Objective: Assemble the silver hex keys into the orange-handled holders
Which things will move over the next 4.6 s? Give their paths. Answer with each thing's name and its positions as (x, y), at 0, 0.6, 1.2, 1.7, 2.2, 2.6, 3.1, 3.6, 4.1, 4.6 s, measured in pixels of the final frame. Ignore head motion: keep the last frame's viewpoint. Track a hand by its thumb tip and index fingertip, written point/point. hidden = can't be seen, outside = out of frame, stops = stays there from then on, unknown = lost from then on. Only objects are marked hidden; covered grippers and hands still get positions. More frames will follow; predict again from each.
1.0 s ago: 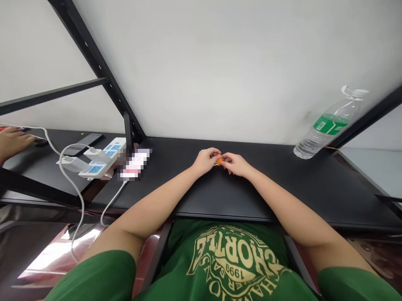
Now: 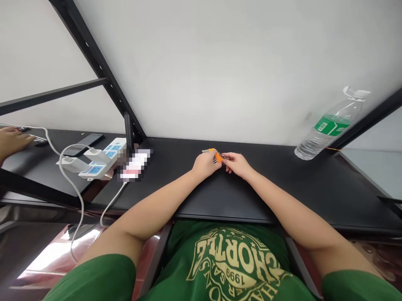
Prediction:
bunch of silver hex keys: (222, 158) (223, 156) (223, 159) (222, 160) (222, 158) (221, 159) (217, 161) (225, 159) (231, 158) (231, 158)
left hand: (220, 162)/(218, 159) (219, 161)/(219, 155) (219, 162)/(218, 154) (221, 163)/(219, 156) (221, 163)/(219, 155) (221, 162)/(219, 157) (220, 163)/(219, 162) (220, 167)/(215, 166) (218, 164)/(213, 162) (220, 166)/(213, 166)

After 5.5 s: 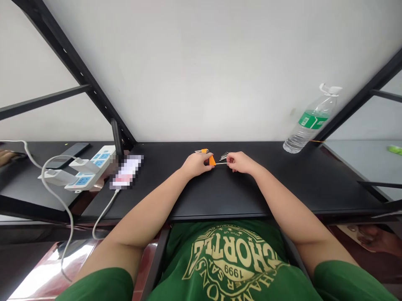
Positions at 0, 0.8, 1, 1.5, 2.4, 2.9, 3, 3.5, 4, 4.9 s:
right hand: (230, 167)/(230, 165) (221, 168)/(221, 165) (222, 166)/(220, 161) (231, 160)/(228, 160) (230, 167)/(229, 168) (230, 164)/(229, 167) (230, 163)/(229, 166) (227, 165)/(226, 166) (214, 166)/(219, 165) (213, 166)/(219, 169)

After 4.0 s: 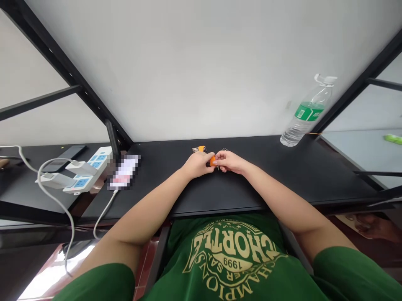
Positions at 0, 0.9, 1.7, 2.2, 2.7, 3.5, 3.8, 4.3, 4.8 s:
right hand: (211, 163)/(217, 162) (210, 163)/(217, 165) (229, 153)/(225, 152) (230, 164)/(229, 162) (225, 162)/(226, 161) (223, 161)/(224, 161) (215, 162)/(218, 160) (218, 157)/(220, 158) (229, 154)/(226, 155)

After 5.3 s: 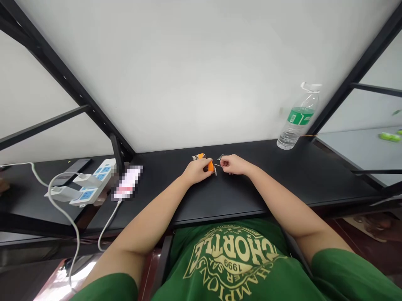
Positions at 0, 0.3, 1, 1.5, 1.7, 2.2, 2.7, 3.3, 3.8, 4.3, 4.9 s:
left hand: (211, 171)/(213, 163) (211, 171)/(214, 162) (216, 173)/(216, 170) (211, 172)/(212, 163) (211, 172)/(212, 163) (211, 172)/(213, 162) (212, 172)/(215, 162) (212, 173)/(215, 162) (211, 172)/(215, 161) (212, 172)/(216, 163) (212, 171)/(213, 166)
right hand: (226, 170)/(224, 168) (225, 170)/(223, 168) (211, 167)/(219, 167) (226, 159)/(222, 159) (226, 159)/(222, 158) (227, 169)/(226, 169) (223, 166)/(221, 169) (223, 165)/(222, 169) (222, 165)/(222, 168) (222, 165)/(221, 168) (213, 163)/(217, 162)

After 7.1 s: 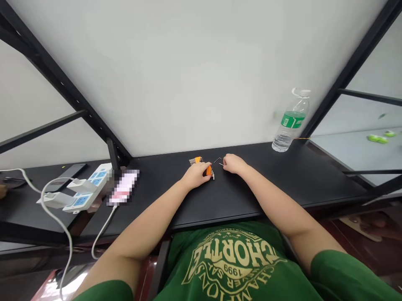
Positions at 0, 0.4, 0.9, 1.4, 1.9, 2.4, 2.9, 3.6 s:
silver hex key: (221, 164) (216, 169) (216, 169) (214, 169) (213, 169) hidden hidden hidden
right hand: (225, 167)/(225, 168) (221, 175)/(220, 173) (217, 170)/(218, 170) (210, 168)/(216, 168) (208, 167)/(216, 171) (210, 168)/(217, 172) (223, 163)/(222, 165) (222, 168)/(219, 171)

